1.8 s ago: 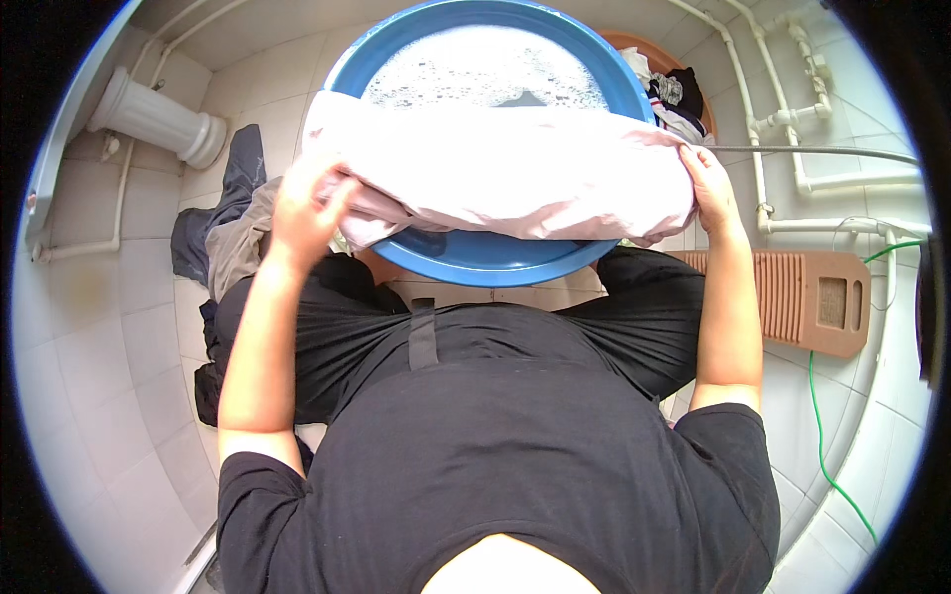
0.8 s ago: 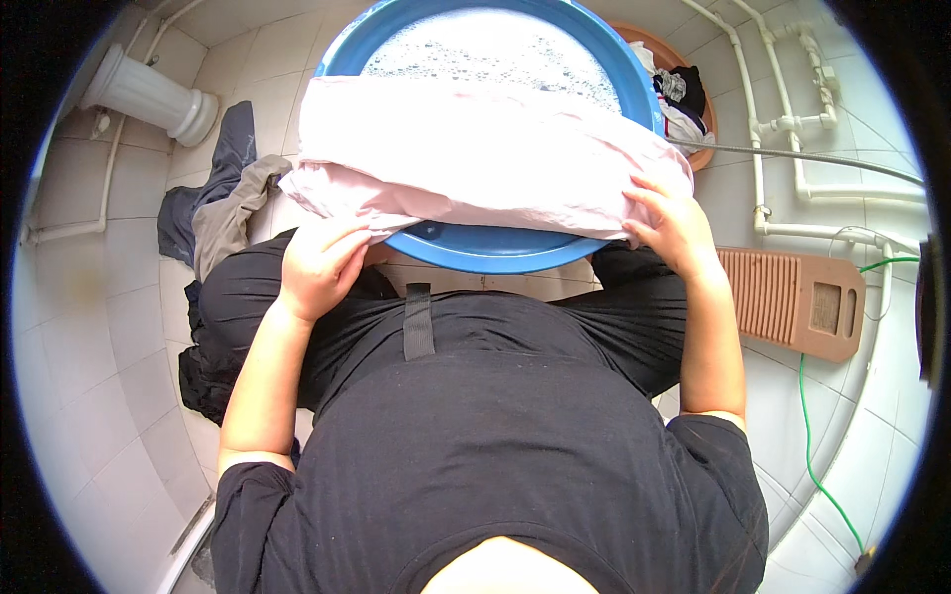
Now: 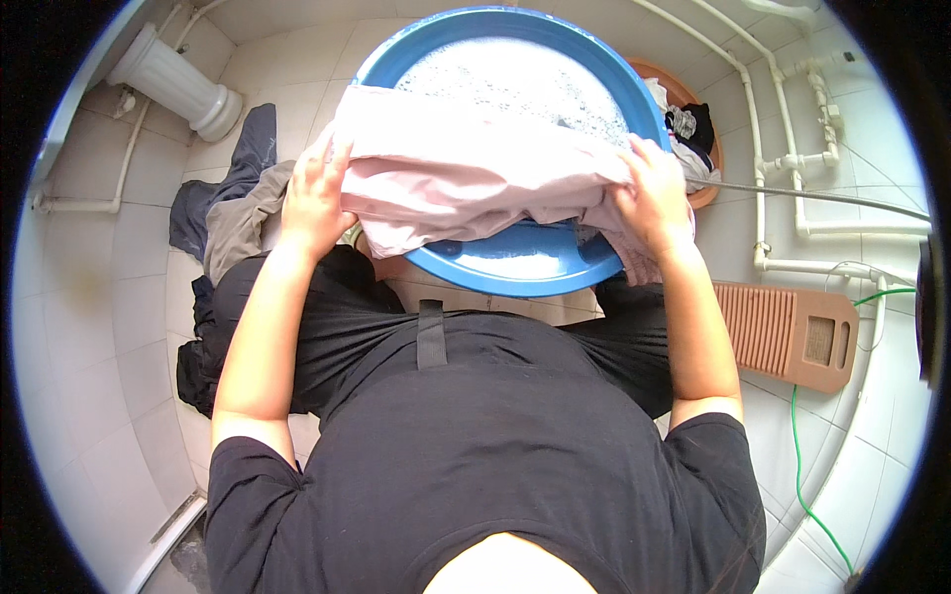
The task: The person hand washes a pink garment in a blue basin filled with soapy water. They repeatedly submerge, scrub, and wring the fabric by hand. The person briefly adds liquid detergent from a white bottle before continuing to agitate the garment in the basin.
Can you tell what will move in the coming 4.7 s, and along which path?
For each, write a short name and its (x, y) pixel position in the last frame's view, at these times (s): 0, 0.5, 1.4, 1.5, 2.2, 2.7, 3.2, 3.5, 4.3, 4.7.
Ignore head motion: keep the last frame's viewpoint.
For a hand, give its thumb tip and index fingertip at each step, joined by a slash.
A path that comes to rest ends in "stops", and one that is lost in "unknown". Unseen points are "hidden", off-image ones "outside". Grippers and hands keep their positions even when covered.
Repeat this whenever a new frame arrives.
pink garment: (490, 175) (461, 100) (510, 121) (509, 124) (505, 125) (500, 117) (491, 110) (497, 114) (516, 66) (479, 67)
left hand: (348, 202)/(352, 140) (331, 44)/(348, 30) (435, 156)/(472, 126) (439, 161)/(466, 132) (466, 141)/(450, 114) (468, 129)/(446, 130) (467, 145)/(451, 143) (469, 127)/(457, 132) (403, 60)/(416, 49) (343, 43)/(361, 34)
right hand: (620, 188)/(622, 148) (548, 223)/(572, 137) (599, 168)/(575, 128) (598, 162)/(572, 126) (558, 130)/(563, 109) (555, 154)/(572, 140) (554, 132)/(569, 123) (524, 117)/(526, 114) (635, 54)/(611, 36) (610, 40)/(583, 17)

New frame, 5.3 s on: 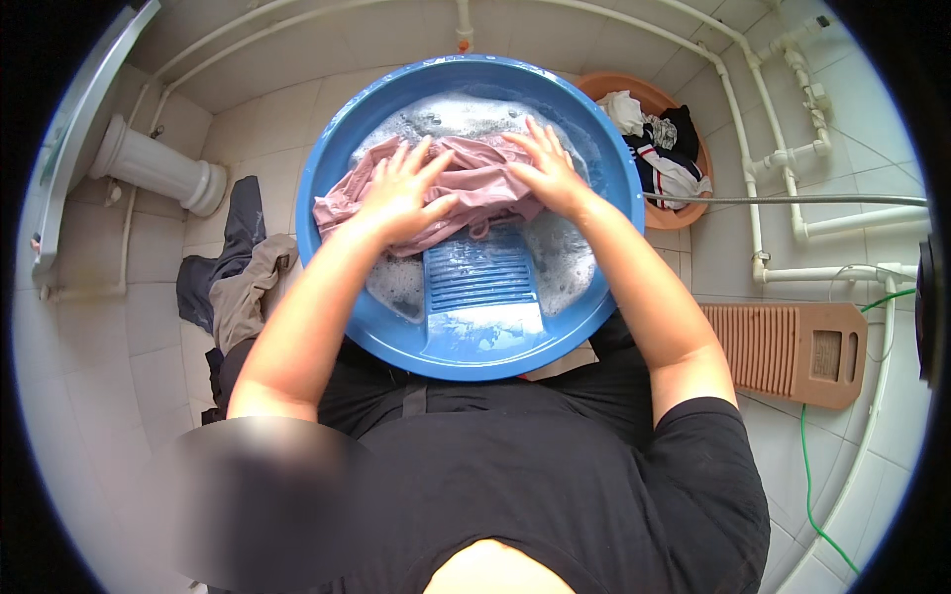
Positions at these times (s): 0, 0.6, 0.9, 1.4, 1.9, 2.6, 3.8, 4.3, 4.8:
pink garment: (458, 181) (415, 193) (447, 185) (449, 232) (451, 254) (448, 245) (444, 225) (436, 238) (453, 189)
left hand: (452, 202)/(449, 154) (459, 190)/(440, 180) (434, 168)/(429, 164) (430, 166)/(452, 175) (465, 279)/(459, 249) (465, 231)/(457, 229) (451, 213)/(443, 201) (448, 214)/(445, 208) (402, 220)/(393, 206)
right hand: (508, 172)/(507, 135) (484, 174)/(502, 153) (487, 160)/(493, 159) (503, 192)/(495, 201) (479, 289)/(489, 271) (469, 248)/(482, 250) (473, 212)/(486, 213) (460, 236)/(467, 239) (530, 175)/(542, 146)

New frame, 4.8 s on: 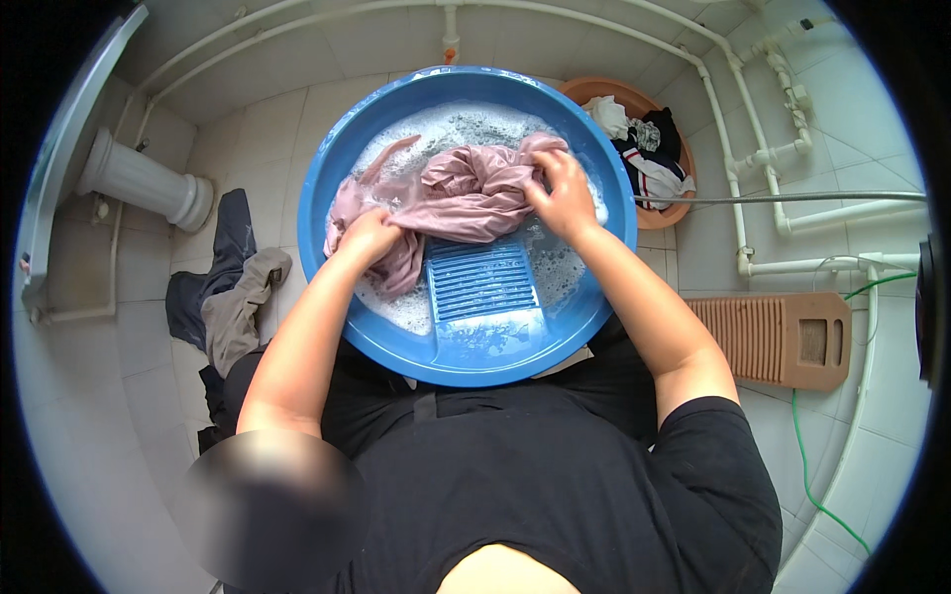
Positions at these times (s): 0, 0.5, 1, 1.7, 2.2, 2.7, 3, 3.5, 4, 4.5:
pink garment: (453, 200) (454, 187) (458, 196) (461, 219) (458, 274) (463, 248) (470, 264) (465, 258) (455, 266) (451, 258)
left hand: (404, 231)/(392, 217) (446, 228)/(423, 208) (442, 229)/(432, 214) (420, 261)/(419, 211) (478, 244)/(473, 229) (472, 219)/(457, 215) (478, 279)/(474, 264) (469, 266)/(461, 261) (466, 273)/(456, 250) (464, 252)/(454, 242)
right hand: (528, 185)/(539, 157) (487, 190)/(501, 164) (517, 185)/(535, 171) (523, 187)/(494, 186) (507, 226)/(516, 221) (480, 216)/(490, 219) (489, 290)/(494, 268) (483, 282)/(489, 260) (479, 279)/(493, 255) (477, 261)/(495, 244)

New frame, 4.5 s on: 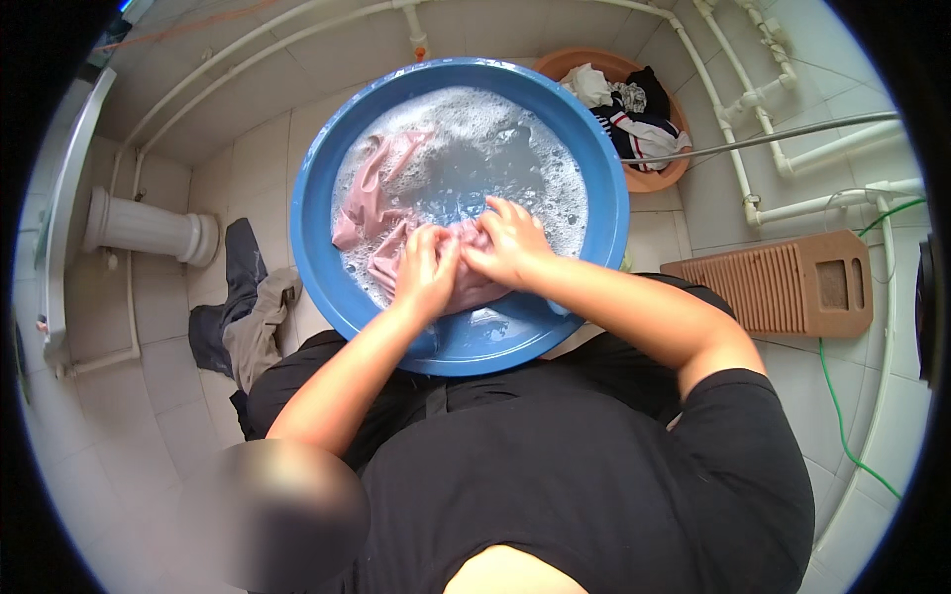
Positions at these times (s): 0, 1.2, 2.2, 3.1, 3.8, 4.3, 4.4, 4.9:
pink garment: (443, 249) (436, 254) (445, 188) (392, 203) (517, 214) (443, 168) (455, 136) (474, 217)
left hand: (454, 242)/(444, 233) (451, 235)/(452, 237) (432, 237)/(424, 203) (469, 219)/(470, 179) (445, 246)/(437, 209) (367, 90)/(396, 76) (365, 77)/(405, 56) (400, 244)/(397, 224)
right hand: (469, 249)/(485, 229) (452, 259)/(463, 248) (513, 183)/(484, 164) (462, 222)/(441, 149) (638, 180)/(608, 147) (528, 222)/(542, 131) (490, 206)/(505, 116) (491, 208)/(473, 183)

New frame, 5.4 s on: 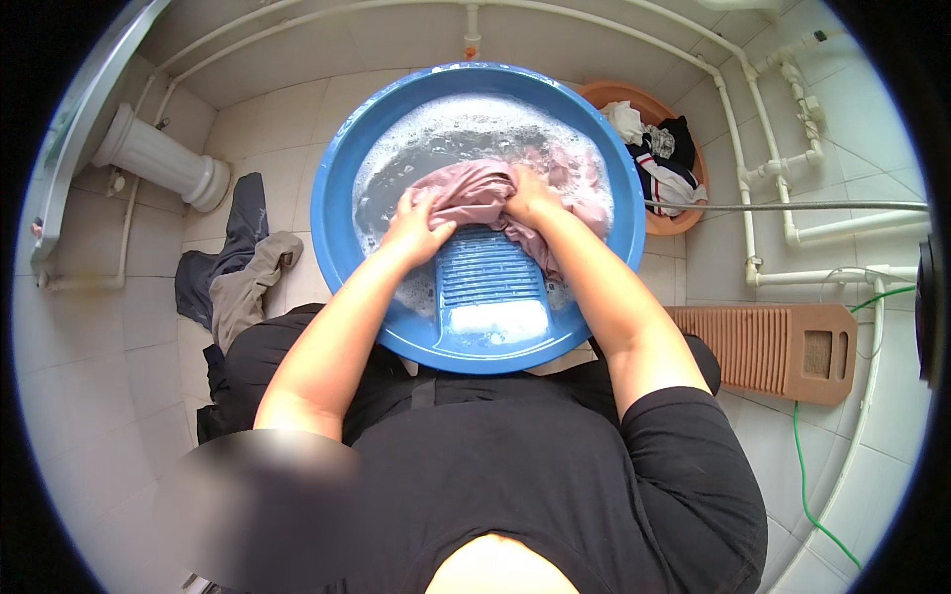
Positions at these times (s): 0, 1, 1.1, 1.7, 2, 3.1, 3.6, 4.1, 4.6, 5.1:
pink garment: (483, 193) (504, 209) (509, 220) (519, 239) (515, 222) (509, 240) (506, 238) (503, 240) (520, 255) (486, 254)
left hand: (450, 227)/(430, 193) (443, 170)/(448, 182) (454, 183)/(462, 198) (484, 239)/(479, 226) (471, 204)/(460, 207) (458, 225)/(457, 225) (462, 225)/(451, 220) (468, 223)/(458, 214) (500, 270)/(481, 272) (450, 211)/(429, 233)
right hand: (496, 199)/(510, 174) (520, 203)/(505, 191) (526, 205)/(497, 201) (487, 243)/(497, 232) (494, 213)/(513, 197) (488, 244)/(498, 228) (488, 227)/(501, 216) (478, 233)/(490, 212) (480, 288)/(489, 276) (497, 273)/(498, 208)

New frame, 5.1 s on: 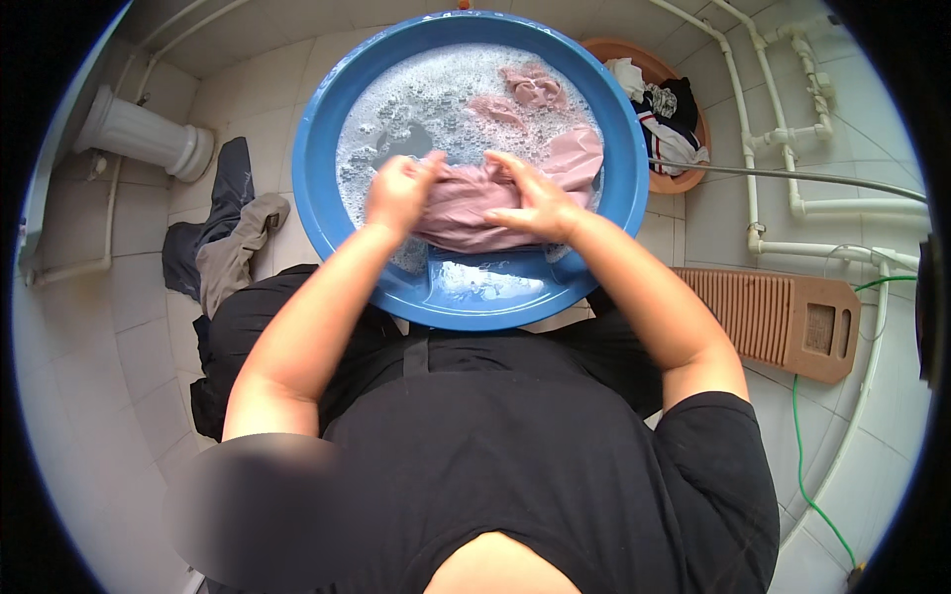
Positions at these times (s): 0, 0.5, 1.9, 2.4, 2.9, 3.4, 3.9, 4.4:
pink garment: (478, 205) (461, 137) (478, 178) (466, 179) (466, 191) (463, 182) (458, 192) (451, 208)
left hand: (440, 160)/(418, 184) (447, 183)/(447, 136) (425, 148)/(444, 155) (448, 163)/(441, 160) (459, 187)/(451, 182) (459, 177)/(454, 171) (454, 191)/(445, 175) (442, 244)/(435, 196)
right hand: (491, 224)/(492, 156) (480, 166)/(470, 129) (513, 169)/(511, 173) (480, 185)/(490, 184) (466, 205)/(472, 200) (473, 181)/(485, 183) (473, 186)/(481, 183) (456, 200)/(471, 203)

